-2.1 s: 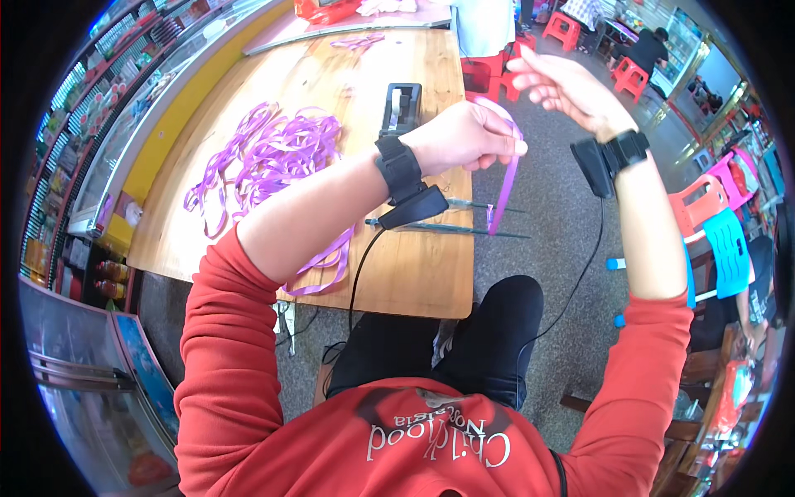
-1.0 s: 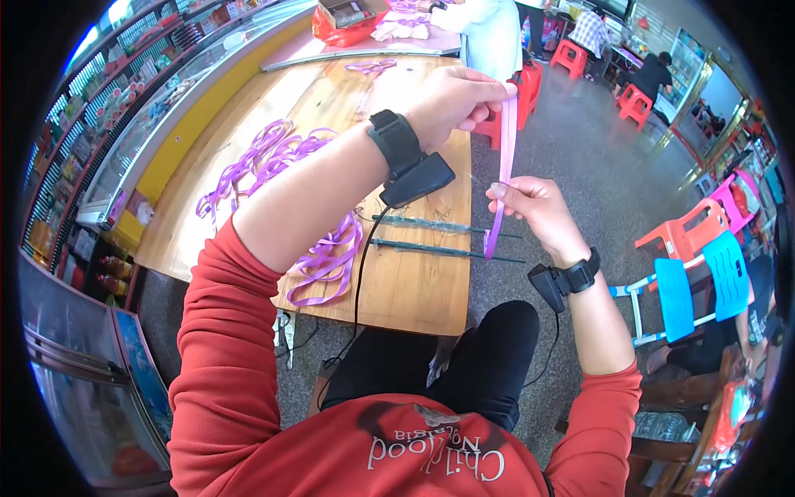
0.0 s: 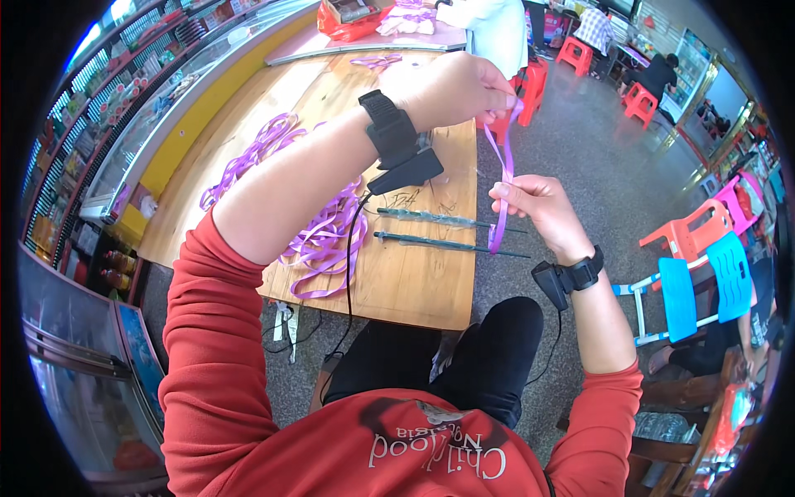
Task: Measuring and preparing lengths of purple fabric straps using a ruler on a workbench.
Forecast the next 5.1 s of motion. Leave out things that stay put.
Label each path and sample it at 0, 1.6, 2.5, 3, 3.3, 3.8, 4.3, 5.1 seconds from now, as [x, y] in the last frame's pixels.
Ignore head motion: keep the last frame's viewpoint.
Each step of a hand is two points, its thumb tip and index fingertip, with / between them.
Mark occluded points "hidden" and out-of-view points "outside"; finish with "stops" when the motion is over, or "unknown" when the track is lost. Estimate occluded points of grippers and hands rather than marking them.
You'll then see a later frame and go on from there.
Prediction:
purple fabric strap: [507, 174] [508, 174] [508, 165] [502, 204] [500, 200] [497, 223] [496, 225] [492, 253]
left hand: [508, 102]/[505, 102] [515, 84]/[520, 87] [521, 76]/[526, 80] [511, 206]/[494, 208] [505, 212]/[491, 211] [503, 215]/[490, 212] [493, 215]/[482, 209] [500, 222]/[497, 220]
right hand: [499, 188]/[494, 198] [500, 201]/[492, 201] [500, 180]/[496, 182] [505, 163]/[500, 162] [498, 167]/[495, 166] [527, 220]/[524, 214] [494, 230]/[494, 213] [485, 273]/[479, 272]

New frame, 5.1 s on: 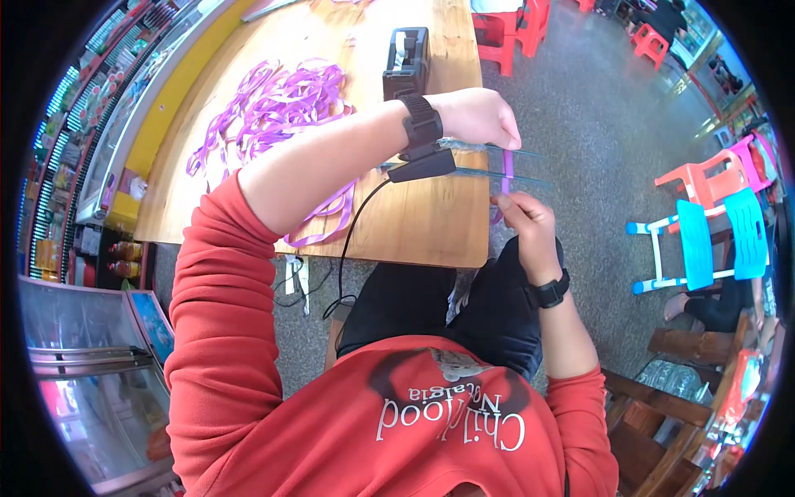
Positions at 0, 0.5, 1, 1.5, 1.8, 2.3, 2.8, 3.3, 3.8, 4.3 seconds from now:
purple fabric strap: [507, 180] [508, 183] [525, 214] [515, 143] [511, 145] [507, 154] [507, 155] [508, 169] stops
left hand: [513, 146]/[510, 144] [508, 151]/[511, 147] [511, 186]/[516, 175] [526, 134]/[515, 126] [518, 135]/[505, 131] [509, 141]/[497, 131] [505, 134]/[496, 122] [512, 145]/[502, 142] [483, 324]/[489, 322] [485, 202]/[498, 194]
right hand: [500, 202]/[493, 201] [507, 195]/[496, 200] [533, 190]/[518, 192] [556, 182]/[535, 192] [523, 201]/[508, 215] [511, 175]/[512, 152] [502, 155]/[498, 139] [504, 200]/[496, 200] [505, 196]/[495, 205] [506, 197]/[505, 202]

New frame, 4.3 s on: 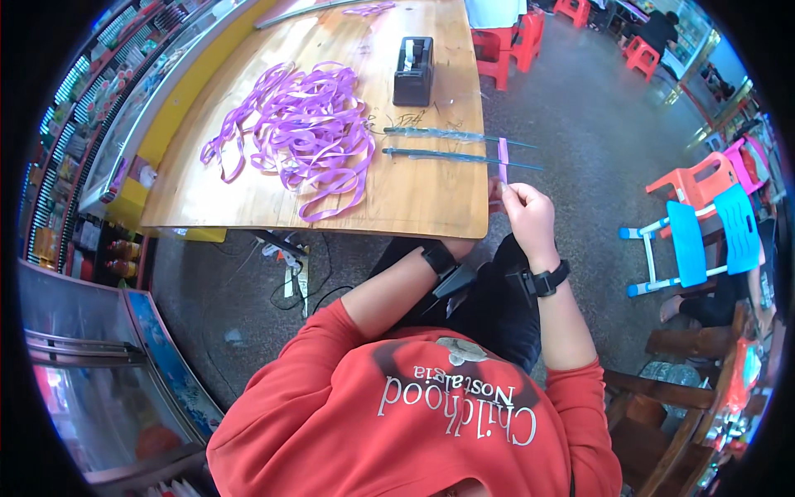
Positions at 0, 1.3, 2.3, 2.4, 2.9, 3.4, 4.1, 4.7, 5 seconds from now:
purple fabric strap: [503, 159] [512, 160] [515, 158] [513, 158] [511, 160] [515, 161] [513, 146] stops
piece of clear tape: hidden [413, 55] [487, 73] [520, 97] [506, 149] hidden hidden hidden hidden
left hand: [483, 190]/[495, 185] [488, 173]/[502, 191] [517, 186]/[523, 185] [516, 182]/[521, 183] [514, 184]/[516, 182] [523, 189]/[530, 191] [536, 195]/[543, 198] [523, 194]/[531, 198] [516, 189]/[525, 192]
right hand: [502, 187]/[501, 193] [412, 56]/[422, 63] [487, 76]/[488, 96] [518, 95]/[511, 111] [515, 172]/[507, 149] [508, 185]/[511, 153] [507, 186]/[508, 150] [503, 198]/[511, 158] [507, 198]/[508, 154]

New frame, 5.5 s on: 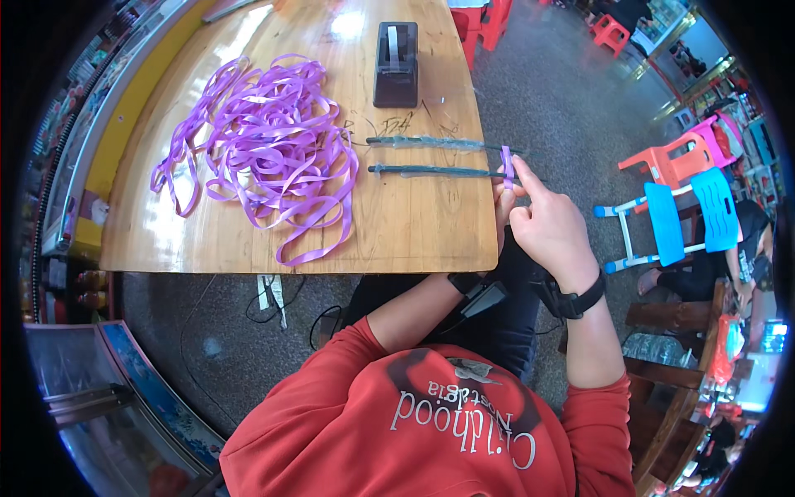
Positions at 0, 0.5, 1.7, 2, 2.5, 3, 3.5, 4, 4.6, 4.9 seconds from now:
left hand: [508, 190]/[519, 191] [508, 190]/[519, 195] [505, 193]/[515, 196] [507, 193]/[521, 197] [508, 195]/[523, 198] [510, 195]/[522, 201] [509, 196]/[521, 202] [504, 197]/[517, 202] stops
right hand: [522, 208]/[518, 161] [547, 206]/[533, 165] [529, 158]/[525, 163] [518, 162]/[504, 170] [498, 166]/[484, 175] [494, 162]/[484, 170] [511, 156]/[499, 173] [525, 142]/[501, 167] [498, 158]/[490, 166] [500, 161]/[493, 169]

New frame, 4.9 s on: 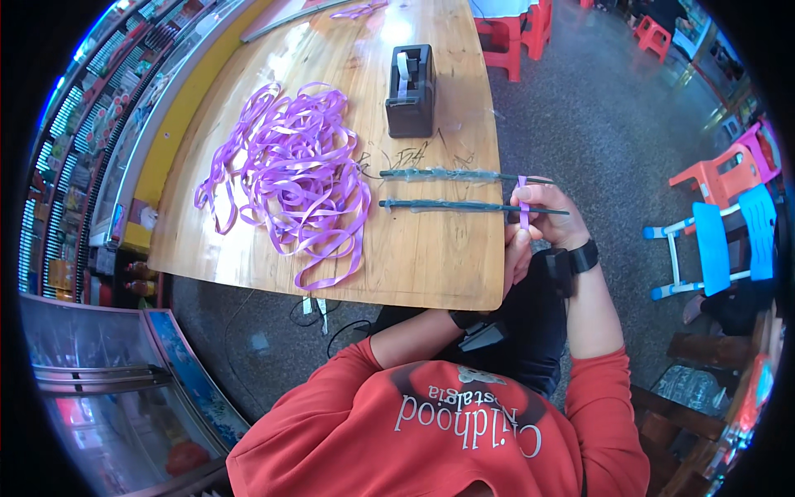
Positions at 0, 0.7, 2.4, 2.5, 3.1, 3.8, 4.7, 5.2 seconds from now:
purple fabric strap: [523, 201] [567, 254] hidden hidden hidden hidden hidden hidden
purple fabric strap: hidden hidden hidden hidden [358, 150] [606, 322] [557, 214] [520, 197]
left hand: [524, 231]/[538, 239] [548, 247]/[556, 239] [514, 284]/[516, 285] [517, 291]/[520, 290] [346, 155]/[356, 144] [523, 410]/[529, 407] [544, 216]/[548, 227] [508, 235]/[515, 234]
right hand: [523, 189]/[517, 197] [578, 241]/[573, 248] [589, 204]/[588, 190] [559, 207]/[559, 188] [357, 116]/[355, 118] [683, 212]/[676, 217] [585, 204]/[590, 215] [523, 158]/[523, 165]

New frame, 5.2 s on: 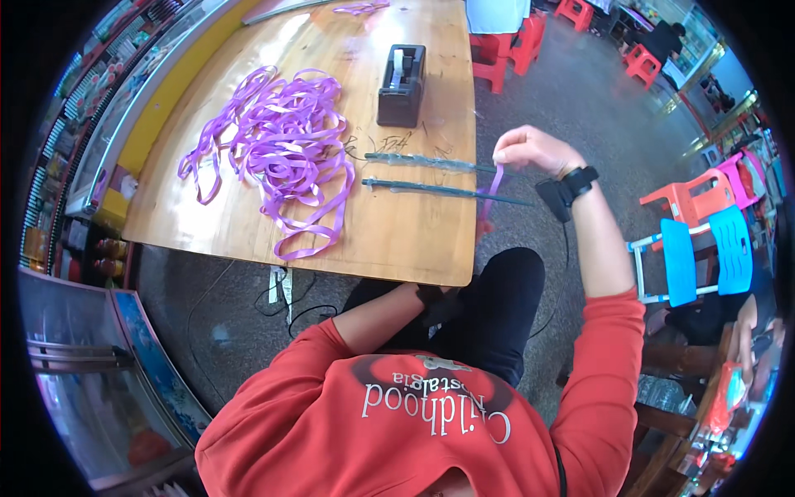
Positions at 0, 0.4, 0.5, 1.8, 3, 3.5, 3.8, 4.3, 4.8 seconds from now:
purple fabric strap: [492, 193] [494, 197] [494, 202] [486, 246] [482, 268] [485, 272] [486, 281] [493, 270] [486, 263]
left hand: [478, 227]/[485, 228] [480, 227]/[486, 234] [479, 236]/[486, 242] [475, 323]/[482, 322] [457, 304]/[474, 301] [456, 357]/[470, 356] [464, 372]/[474, 365] [467, 353]/[473, 345] [459, 339]/[464, 331]
right hand: [498, 156]/[498, 163] [507, 167]/[491, 171] [508, 185]/[490, 182] [472, 304]/[458, 317] [457, 341]/[451, 357] [483, 340]/[472, 365] [492, 319]/[488, 325] [505, 256]/[491, 261] [512, 235]/[496, 239]

